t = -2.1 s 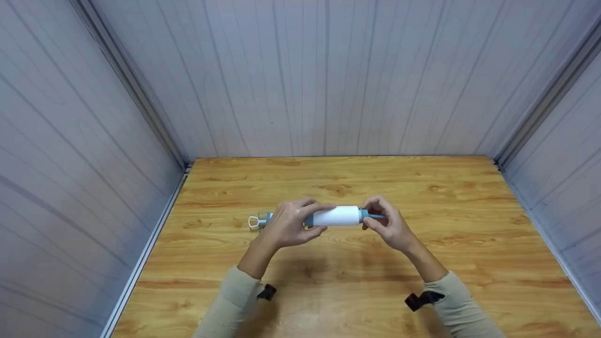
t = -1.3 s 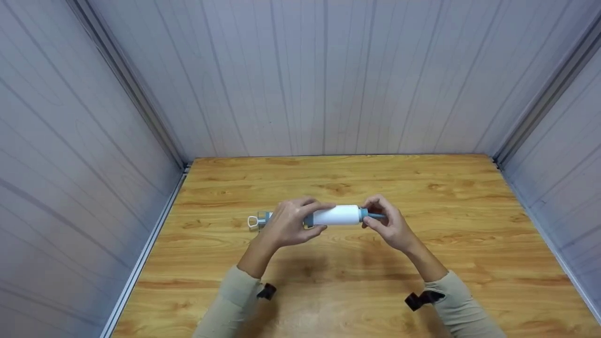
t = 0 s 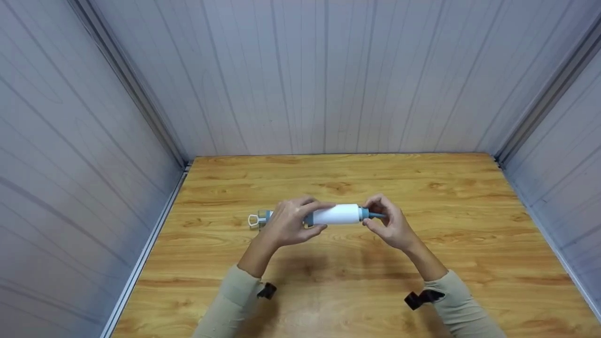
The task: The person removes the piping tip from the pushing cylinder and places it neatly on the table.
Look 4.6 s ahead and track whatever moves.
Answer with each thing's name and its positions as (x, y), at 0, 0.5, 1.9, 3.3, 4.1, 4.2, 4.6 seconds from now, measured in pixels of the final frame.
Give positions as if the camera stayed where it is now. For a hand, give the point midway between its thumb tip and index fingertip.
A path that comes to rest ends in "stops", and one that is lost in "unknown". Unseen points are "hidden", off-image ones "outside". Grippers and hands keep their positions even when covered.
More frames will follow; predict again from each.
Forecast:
white piping syringe cylinder: (332, 214) (330, 214) (289, 212) (285, 235) (285, 242) stops
left hand: (327, 214) (325, 214) (284, 211) (280, 234) (280, 242) stops

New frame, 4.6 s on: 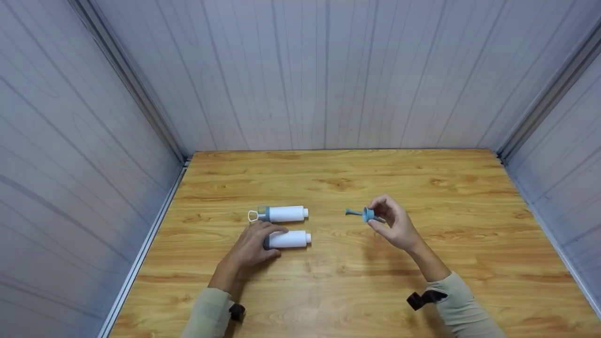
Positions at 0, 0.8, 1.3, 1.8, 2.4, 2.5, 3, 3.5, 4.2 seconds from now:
blue screw ring: (368, 215) (369, 217) (369, 223) (367, 222) (361, 219) (360, 219) (354, 215) (348, 215) (346, 215)
blue piping tip: (378, 219) (380, 222) (378, 227) (376, 226) (370, 222) (369, 222) (363, 219) (358, 219) (356, 219)
left hand: (280, 240) (281, 238) (285, 233) (297, 221) (315, 211) (319, 211) (333, 210) (341, 212) (342, 212)
right hand: (366, 214) (367, 216) (367, 222) (365, 222) (358, 218) (357, 218) (352, 213) (348, 214) (344, 214)

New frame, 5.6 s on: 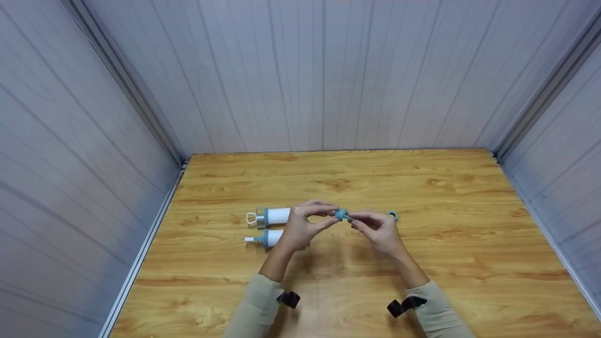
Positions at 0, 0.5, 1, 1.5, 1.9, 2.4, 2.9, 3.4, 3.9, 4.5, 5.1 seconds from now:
blue screw ring: (341, 215) (342, 216) (342, 216) (342, 216) (345, 214) (348, 216) (350, 216) (349, 215) (354, 214) (364, 213) (384, 214)
left hand: (336, 212) (337, 212) (337, 214) (337, 214) (340, 212) (343, 214) (340, 215) (338, 215) (335, 214) (337, 213) (349, 211)
right hand: (349, 217) (348, 218) (347, 219) (348, 216) (348, 213) (348, 216) (349, 216) (348, 215) (353, 214) (364, 213) (383, 215)

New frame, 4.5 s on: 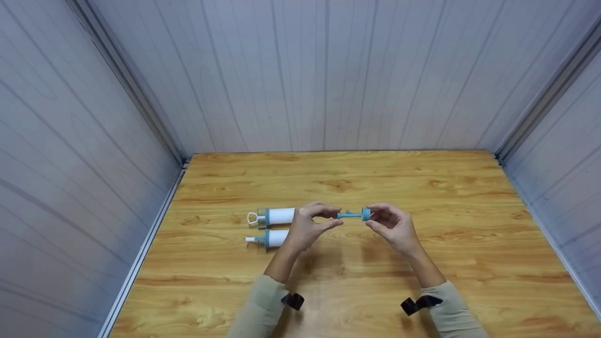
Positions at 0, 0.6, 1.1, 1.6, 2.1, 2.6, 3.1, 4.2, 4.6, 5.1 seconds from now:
blue screw ring: (365, 214) (385, 215) (391, 219) (393, 224) (397, 232) (396, 237) (395, 241) stops
blue piping tip: (348, 215) (359, 213) (359, 214) (361, 221) (360, 230) (356, 237) stops
left hand: (339, 213) (351, 212) (351, 211) (353, 220) (352, 229) (350, 235) (350, 237) (350, 237) (350, 233) (341, 220)
right hand: (365, 214) (384, 216) (389, 218) (393, 224) (395, 231) (394, 237) (394, 241) (396, 242) (398, 237) (405, 229)

